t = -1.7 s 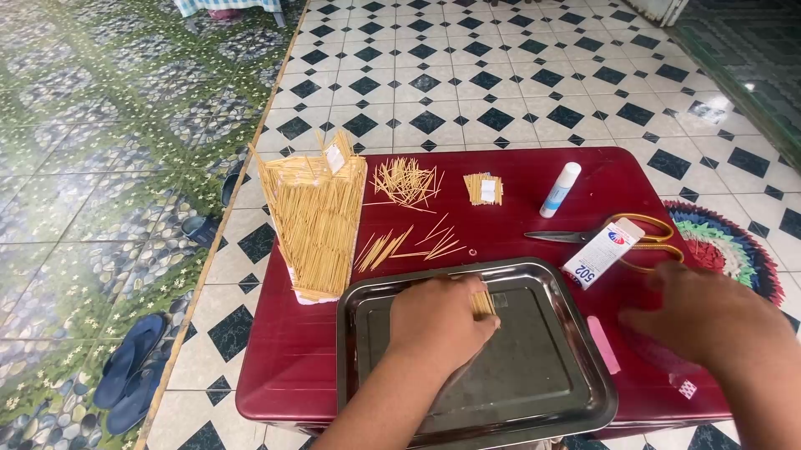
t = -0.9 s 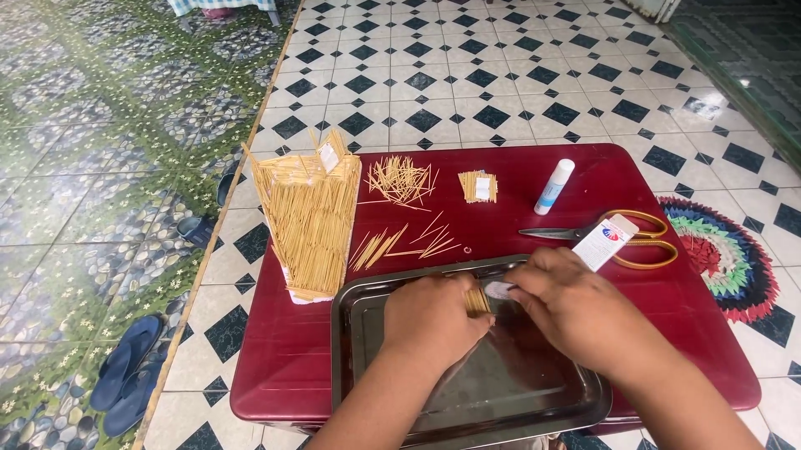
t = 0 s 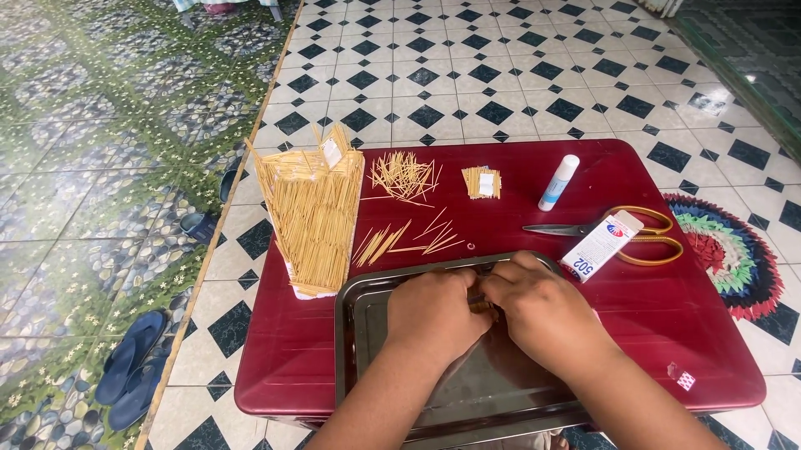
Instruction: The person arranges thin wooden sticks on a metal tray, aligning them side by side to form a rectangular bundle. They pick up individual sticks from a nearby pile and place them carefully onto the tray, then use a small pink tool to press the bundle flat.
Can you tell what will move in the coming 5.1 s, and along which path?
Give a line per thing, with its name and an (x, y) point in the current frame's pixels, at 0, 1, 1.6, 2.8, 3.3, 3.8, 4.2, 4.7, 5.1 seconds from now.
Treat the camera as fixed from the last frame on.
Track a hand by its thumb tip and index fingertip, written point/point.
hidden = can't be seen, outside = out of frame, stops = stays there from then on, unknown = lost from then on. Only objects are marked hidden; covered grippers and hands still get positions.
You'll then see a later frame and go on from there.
clear purple protractor: hidden hidden hidden hidden hidden (611, 279) (634, 302) (668, 315) (668, 315)
thin wooden stick: hidden hidden hidden hidden hidden hidden hidden (473, 293) (503, 297)
left hand: (492, 311)/(474, 291) (488, 311)/(470, 308) (494, 315)/(476, 292) (492, 315)/(473, 293) (496, 313)/(474, 294) (497, 313)/(482, 288) (466, 288)/(473, 263) (481, 287)/(491, 257) (509, 309)/(508, 258)
right hand: (497, 289)/(495, 309) (509, 295)/(490, 295) (502, 282)/(494, 295) (502, 284)/(495, 294) (504, 287)/(497, 301) (631, 282)/(614, 281) (651, 295)/(649, 280) (535, 289)/(530, 262) (515, 296)/(512, 302)

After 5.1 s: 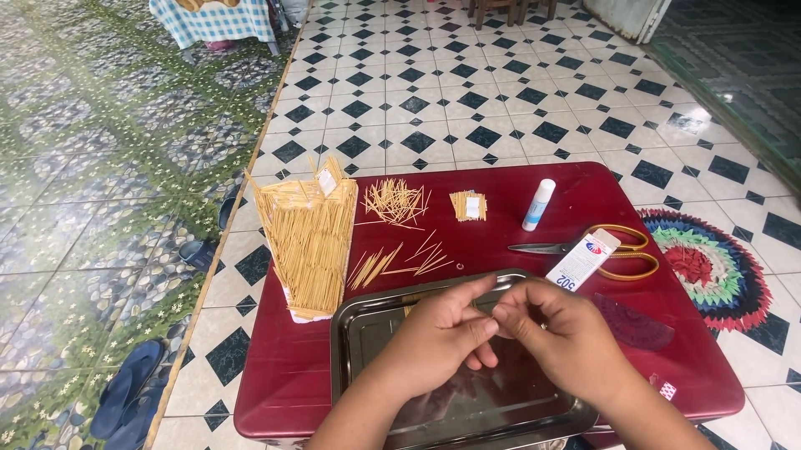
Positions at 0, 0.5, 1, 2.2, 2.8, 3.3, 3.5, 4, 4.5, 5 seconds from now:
thin wooden stick: (491, 314) (496, 311) (494, 311) (492, 311) (495, 309) (494, 316) (493, 317) (500, 306) (510, 296) (508, 296)
small bunch of wooden sticks: (377, 267) hidden hidden hidden (456, 295) (486, 311) (490, 309) (495, 309) (498, 304) (501, 303)
left hand: (496, 324)/(494, 277) (388, 275)/(392, 272) (358, 293)/(373, 286) (367, 285)/(378, 282) (454, 309)/(460, 318) (476, 336)/(481, 339) (474, 339)/(483, 338) (494, 327)/(493, 329) (495, 318)/(501, 324) (498, 320)/(505, 327)
right hand: (502, 312)/(499, 318) (510, 300)/(517, 314) (509, 299)/(516, 313) (507, 298)/(510, 311) (511, 294)/(513, 309) (500, 307)/(495, 313) (502, 310)/(494, 301) (499, 314)/(492, 311) stops

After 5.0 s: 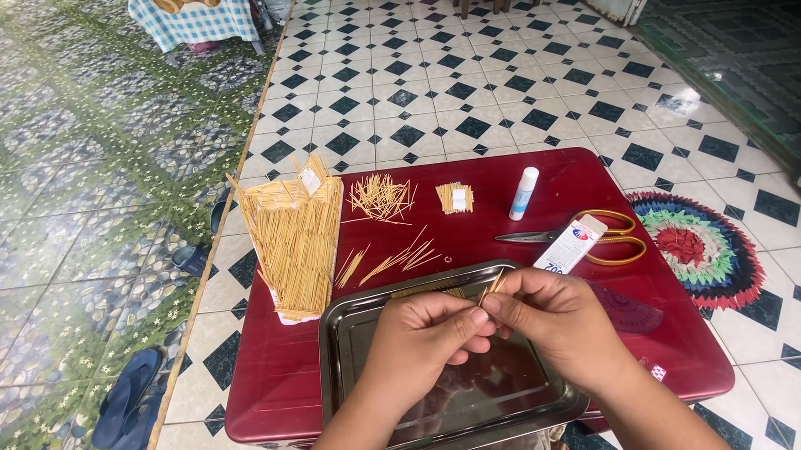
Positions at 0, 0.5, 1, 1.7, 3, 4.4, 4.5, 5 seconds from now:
thin wooden stick: (493, 288) (491, 288) (493, 294) (495, 302) (522, 272) (493, 289) (488, 292) (487, 302)
small bunch of wooden sticks: (486, 295) (484, 292) (487, 298) (487, 302) (431, 267) (479, 288) (478, 288) (479, 302)
left hand: (483, 312)/(491, 318) (480, 311)/(488, 313) (484, 319)/(487, 317) (484, 322)/(486, 327) (421, 285)/(424, 285) (470, 307)/(474, 314) (470, 305)/(474, 315) (476, 315)/(477, 323)
right hand: (489, 302)/(481, 306) (488, 302)/(479, 303) (494, 303)/(491, 302) (503, 299)/(503, 303) (545, 252)/(538, 259) (506, 281)/(502, 267) (497, 289)/(497, 273) (494, 294)/(491, 294)

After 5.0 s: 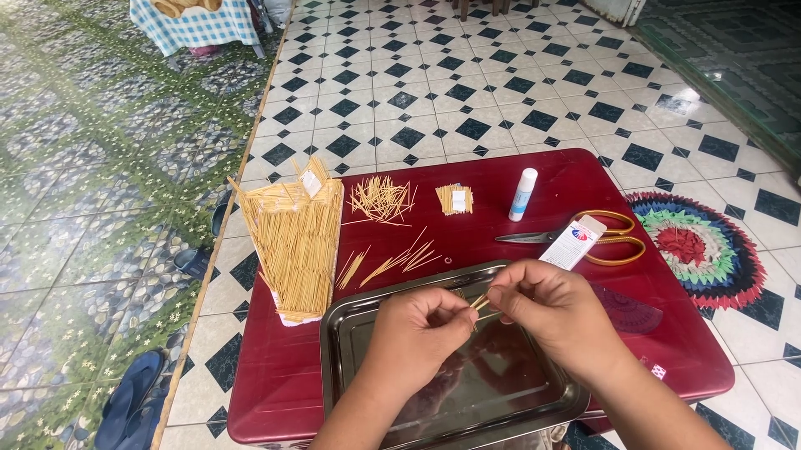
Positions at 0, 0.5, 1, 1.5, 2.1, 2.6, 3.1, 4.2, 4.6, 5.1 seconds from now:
thin wooden stick: (486, 302) (523, 262) (514, 272) (506, 280) (517, 268) (525, 266) hidden (501, 279) (501, 276) (510, 269)
small bunch of wooden sticks: (477, 302) (453, 289) (406, 259) hidden hidden hidden (379, 268) stops
thin wooden stick: hidden hidden hidden hidden hidden (440, 229) (454, 316) (394, 295) (378, 264) hidden
left hand: (475, 315)/(476, 323) (457, 301)/(460, 296) (396, 269)/(393, 275) (396, 267)/(395, 263) (405, 248)/(407, 229) (456, 246)/(444, 248) (456, 309)/(461, 291) (389, 281)/(401, 264) (375, 279)/(377, 247) (374, 257)/(398, 241)
right hand: (492, 294)/(489, 294) (547, 248)/(537, 259) (517, 270)/(511, 246) (510, 273)/(509, 260) (514, 268)/(517, 251) (520, 264)/(517, 246) (507, 289)/(492, 288) (498, 288)/(497, 287) (497, 284)/(495, 287) (503, 276)/(507, 281)

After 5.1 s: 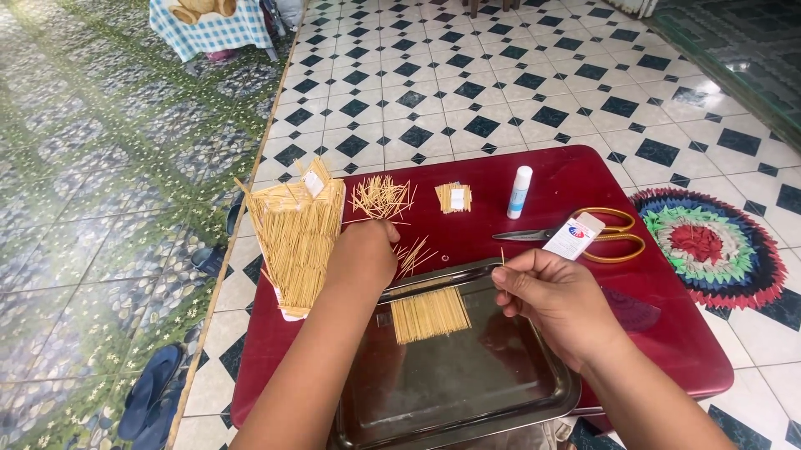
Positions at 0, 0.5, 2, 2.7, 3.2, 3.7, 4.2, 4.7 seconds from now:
thin wooden stick: (504, 266) (507, 259) hidden (498, 283) (499, 282) (497, 282) (496, 289) (493, 292)
thin wooden stick: hidden hidden (449, 303) (473, 316) (476, 315) (474, 314) (467, 302) (469, 305)
left hand: (374, 255)/(398, 239) (404, 241)/(406, 238) (453, 309)/(454, 289) (460, 317)/(463, 296) (455, 312)/(462, 304) (466, 320)/(465, 314) (466, 321)/(464, 309) (467, 319)/(466, 304)
right hand: (497, 274)/(501, 278) (497, 264)/(499, 269) (495, 284)/(479, 288) (476, 298)/(481, 308) (479, 294)/(480, 304) (476, 294)/(477, 306) (469, 301)/(468, 308) (470, 303)/(472, 316)

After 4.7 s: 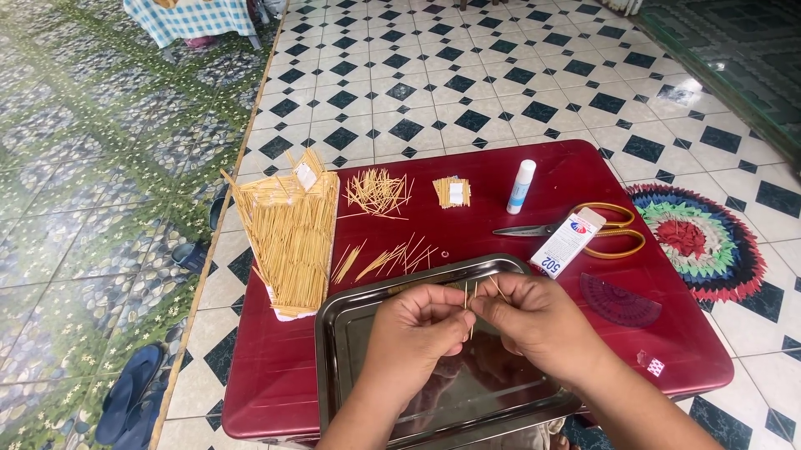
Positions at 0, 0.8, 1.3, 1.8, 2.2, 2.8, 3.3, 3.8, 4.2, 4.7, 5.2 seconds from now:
thin wooden stick: (474, 302) (473, 303) (484, 312) (490, 305) (495, 299) (502, 291) (473, 304) (472, 302) (467, 293) (465, 304) (463, 306)
thin wooden stick: (466, 300) (477, 314) (485, 323) (480, 312) (408, 233) hidden hidden hidden hidden hidden hidden
left hand: (473, 317)/(471, 301) (477, 316)/(477, 313) (484, 329)/(483, 324) (476, 315)/(478, 316) (407, 251)/(401, 248) (430, 276)/(428, 270) (474, 314)/(474, 310) (448, 302)/(456, 304) (430, 310)/(433, 296) (440, 323)/(444, 302) (448, 321)/(452, 294)
right hand: (475, 301)/(477, 314) (479, 324)/(498, 323) (475, 330)/(491, 326) (475, 326)/(486, 317) (525, 293)/(523, 290) (504, 290)/(501, 290) (477, 302)/(477, 307) (493, 305)/(495, 307) (486, 302)/(482, 297) (474, 299)/(495, 320) (471, 302)/(487, 315)

